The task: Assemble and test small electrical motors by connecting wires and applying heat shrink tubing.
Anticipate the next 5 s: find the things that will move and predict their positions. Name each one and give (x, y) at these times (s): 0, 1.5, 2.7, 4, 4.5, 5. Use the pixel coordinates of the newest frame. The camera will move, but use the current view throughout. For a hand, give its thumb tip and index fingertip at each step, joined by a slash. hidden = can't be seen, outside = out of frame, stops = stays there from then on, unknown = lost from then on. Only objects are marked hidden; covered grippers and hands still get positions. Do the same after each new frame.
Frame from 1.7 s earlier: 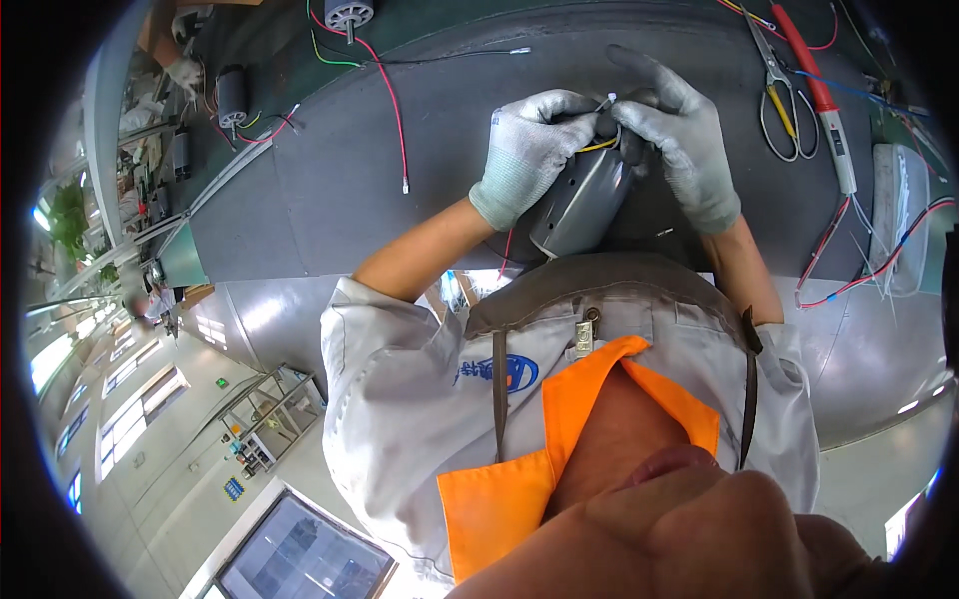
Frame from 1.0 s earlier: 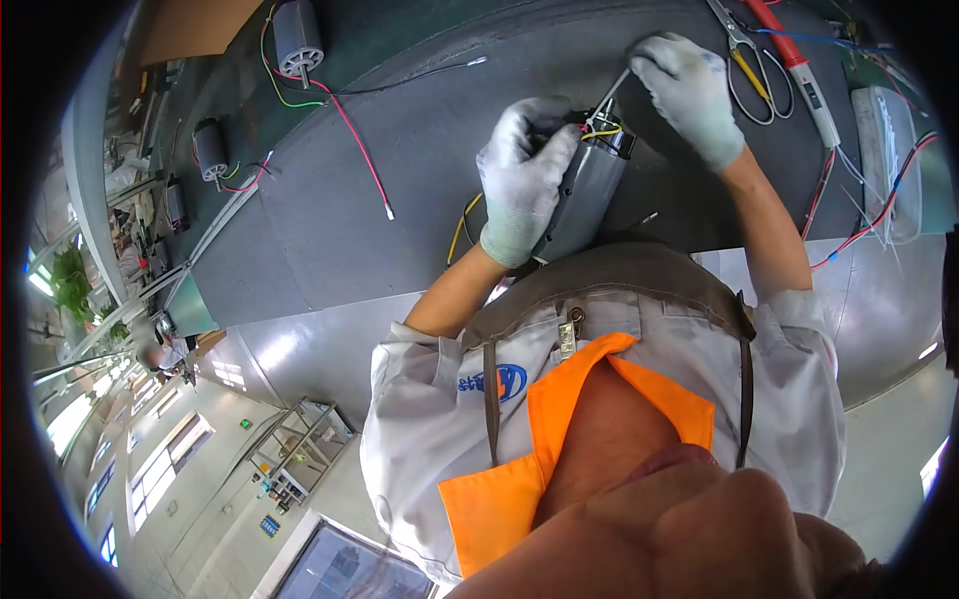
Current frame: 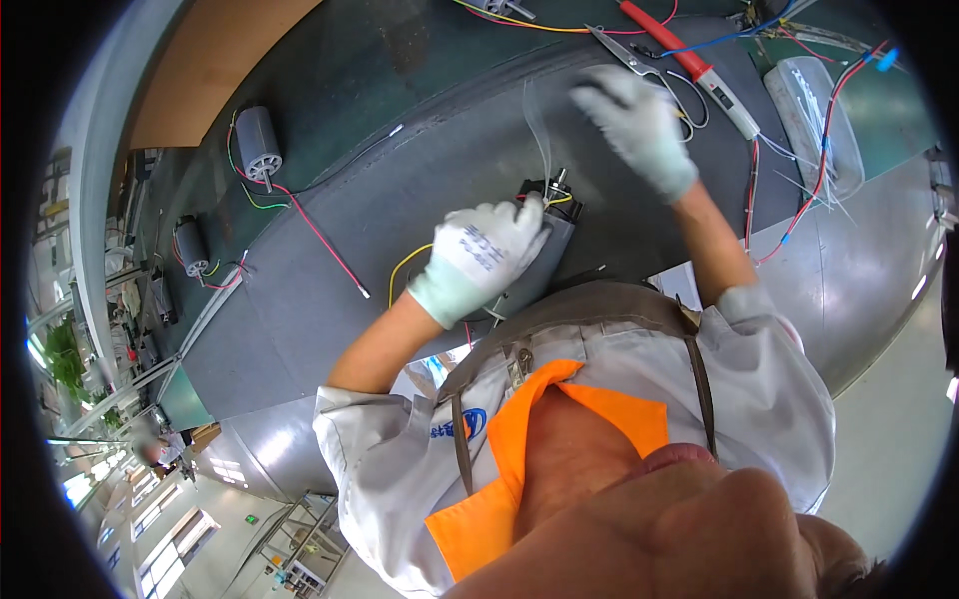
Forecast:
grey motor with yellow, red and black wires: (530, 252) (330, 56) stops
scissors with yellow handle wrap: (647, 75) (652, 196) (666, 118) stops
red and white test probe: (697, 67) (697, 67) (697, 67) (697, 67) (697, 67) (668, 59)
black test clip with blue lead: hidden hidden (761, 25) (530, 198) (523, 206) (466, 208)
white cable tie: (536, 132) (384, 354) hidden hidden hidden hidden
left hand: (532, 236)/(524, 205) (412, 322)/(404, 272) (332, 116)/(339, 114) (485, 181)/(503, 174) (487, 195)/(506, 182) (421, 207)/(449, 183)
right hand: (583, 97)/(586, 87) (646, 227)/(642, 169) (732, 58)/(725, 35) (557, 199)/(519, 153) (545, 211)/(507, 166) (694, 95)/(690, 58)

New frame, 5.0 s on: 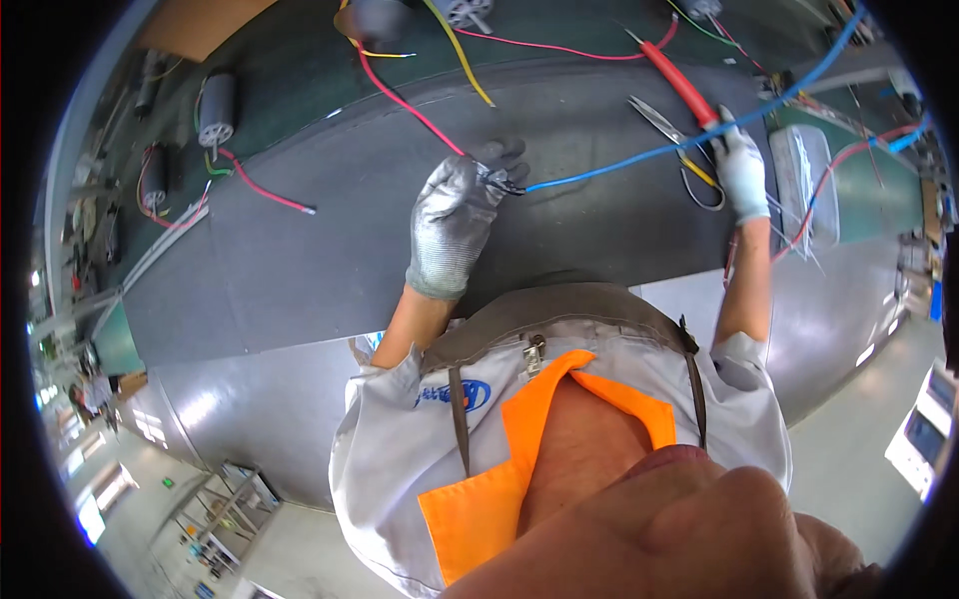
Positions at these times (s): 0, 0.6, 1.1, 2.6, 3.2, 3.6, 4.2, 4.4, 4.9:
grey motor with green-yellow, red and black wires: (468, 7) (468, 7) (468, 7) (509, 167) (465, 225) (415, 239) (439, 238) (441, 238) (456, 239)
red and white test probe: (694, 102) (484, 46) (691, 120) hidden hidden (704, 114) stops
white cable tie: hidden hidden hidden hidden hidden hidden (758, 198) (762, 201) (695, 139)
left hand: (455, 166)/(487, 151) (433, 169)/(469, 146) (459, 130)/(495, 136) (488, 120)/(467, 84) (388, 225)/(411, 225) (391, 200)/(393, 241) (438, 171)/(435, 202) (439, 171)/(439, 202) (462, 174)/(445, 200)
right hand: (707, 138)/(712, 107) (521, 58)/(511, 39) (709, 150)/(709, 119) (553, 197)/(540, 168) (498, 248)/(486, 237) (512, 290)/(489, 274) (770, 209)/(775, 196) (773, 207)/(775, 198) (703, 144)/(693, 129)

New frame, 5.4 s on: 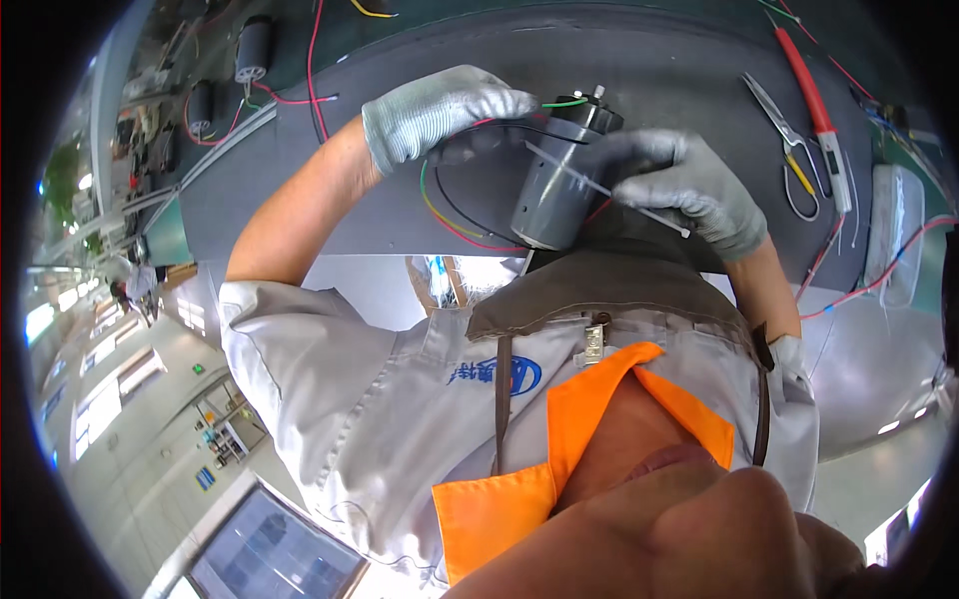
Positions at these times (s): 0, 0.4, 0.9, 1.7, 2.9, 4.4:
grey motor with green-yellow, red and black wires: (563, 177) (546, 177) (543, 174) (555, 167) (578, 173) (611, 198)
white cable tie: (607, 190) (566, 173) (550, 132) (573, 85) (598, 98) hidden
left hand: (540, 104)/(506, 136) (526, 112)/(530, 138) (532, 102)/(546, 110) (558, 107)/(564, 100) (581, 114)/(586, 102) (585, 202)/(607, 172)
right hand: (624, 176)/(597, 173) (562, 163)/(543, 152) (588, 163)/(563, 140) (588, 92)/(582, 44) (612, 98)/(589, 55) (601, 88)/(588, 93)

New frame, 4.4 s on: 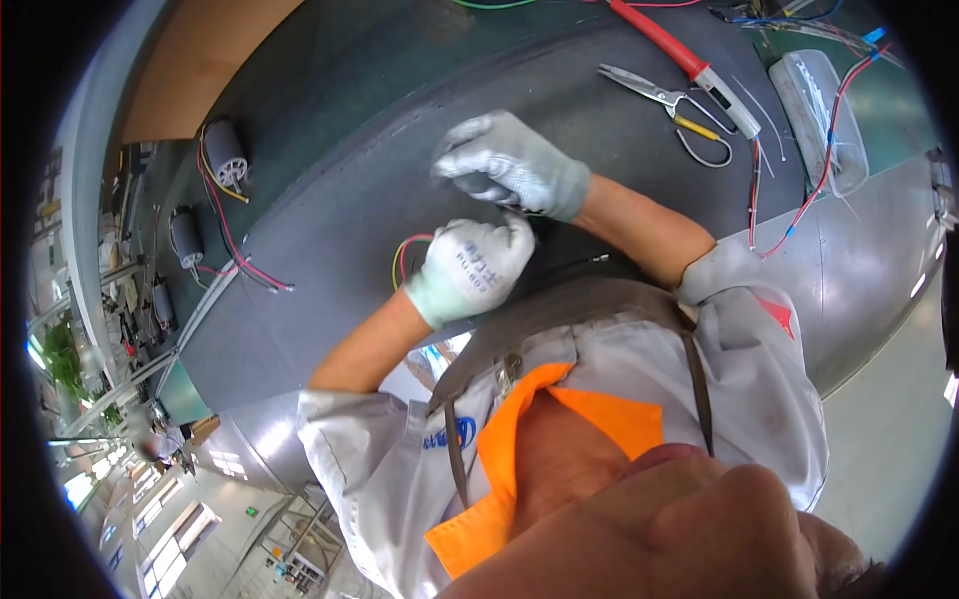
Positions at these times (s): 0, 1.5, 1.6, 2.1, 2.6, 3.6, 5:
grey motor with green-yellow, red and black wires: (506, 255) (465, 271) (465, 271) (408, 107) (322, 60) stops
scissors with yellow handle wrap: (671, 105) (613, 190) (641, 163) (662, 140) stops
red and white test probe: (692, 64) (692, 64) (692, 64) (692, 64) (692, 64) (692, 64) (431, 59)
black test clip with blue lead: hidden hidden hidden hidden (760, 4) (530, 160) (499, 169)
left hand: (501, 260)/(509, 226) (394, 189)/(407, 173) (384, 291)/(393, 260) (375, 126)/(344, 124) (346, 271)/(355, 240) (448, 169)/(474, 151) (420, 179)/(437, 161)
right hand: (460, 165)/(456, 171) (615, 225)/(615, 167) (633, 188)/(635, 138) (411, 127)/(430, 122) (770, 35)/(775, 25) (518, 198)/(480, 137) (499, 52)/(476, 29)

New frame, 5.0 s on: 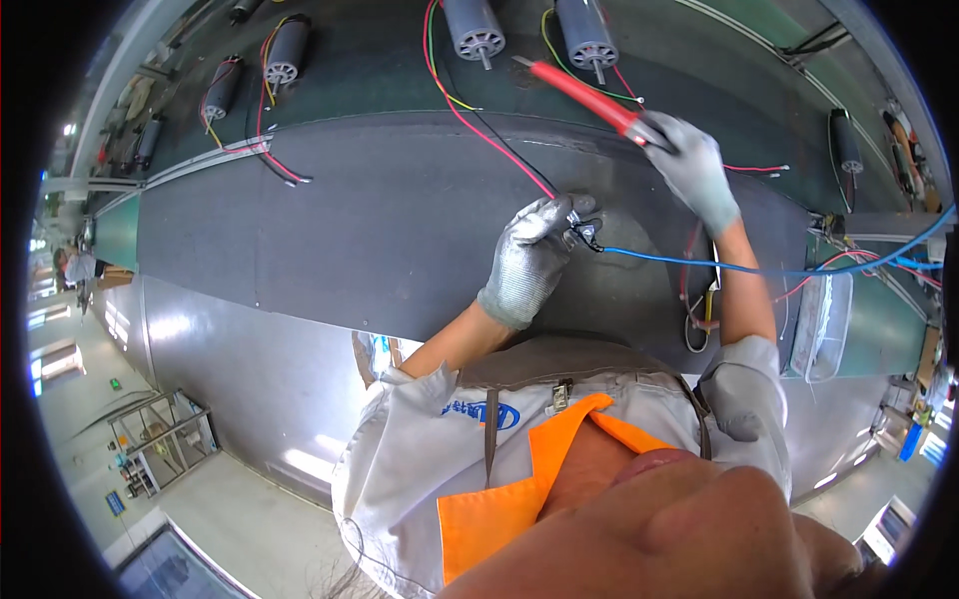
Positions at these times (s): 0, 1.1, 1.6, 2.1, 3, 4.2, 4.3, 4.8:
grey motor with green-yellow, red and black wires: (584, 30) (584, 30) (584, 30) (582, 40) (475, 196) (543, 269) (552, 271) (549, 280)
red and white test probe: (611, 112) (782, 241) stops
black test clip with blue lead: (584, 232) (620, 118) hidden hidden hidden hidden hidden hidden
white cable tie: hidden hidden hidden hidden hidden (648, 311) (599, 338) (572, 255)
left hand: (547, 203)/(571, 200) (505, 76)/(478, 38) (460, 114)/(441, 115) (623, 169)/(611, 148) (471, 175)/(485, 226) (592, 217)/(550, 238) (590, 213)/(559, 237) (554, 212)/(551, 229)
right hand: (660, 149)/(656, 118) (627, 110)/(601, 96) (673, 71)/(670, 56) (590, 53)/(585, 27) (429, 294)/(433, 280) (697, 356)/(684, 327) (654, 362)/(624, 342) (593, 282)/(578, 260)

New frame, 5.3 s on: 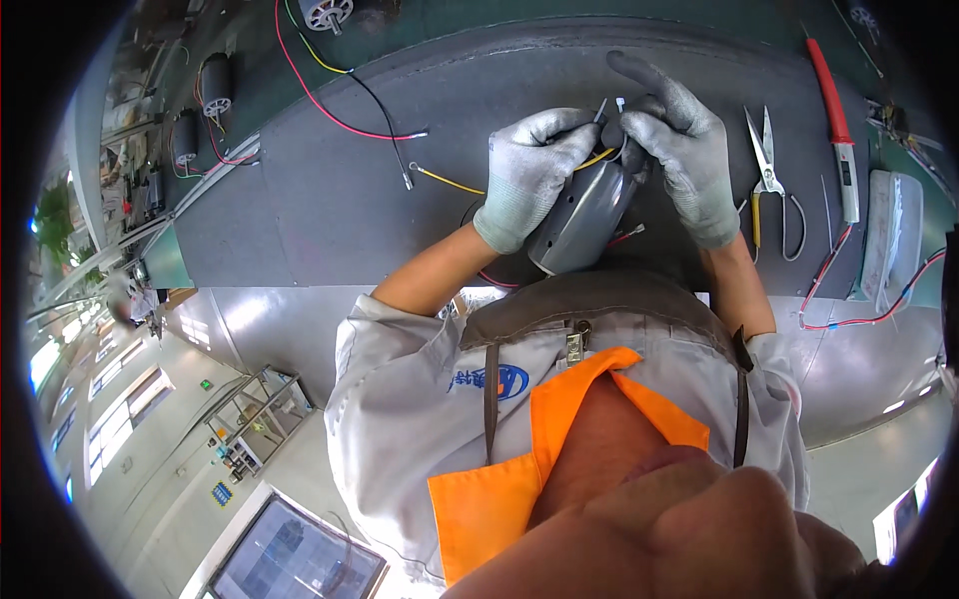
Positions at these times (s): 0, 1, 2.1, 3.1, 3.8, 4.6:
grey motor with green-yellow, red and black wires: (584, 207) (615, 208) (603, 218) (598, 228) (609, 209) outside
scissors with yellow handle wrap: (767, 183) (767, 183) (766, 185) (700, 203) (764, 192) (764, 192)
white cable tie: (608, 108) (673, 127) (689, 127) (647, 96) hidden hidden
left hand: (588, 132)/(594, 126) (618, 155)/(618, 138) (620, 181)/(611, 144) (636, 60)/(659, 77) (595, 223)/(588, 150) (552, 194)/(577, 188)
right hand: (629, 116)/(615, 70) (706, 106)/(706, 100) (741, 162)/(756, 136) (686, 248)/(701, 181) (632, 176)/(624, 191) (918, 160)/(919, 165)

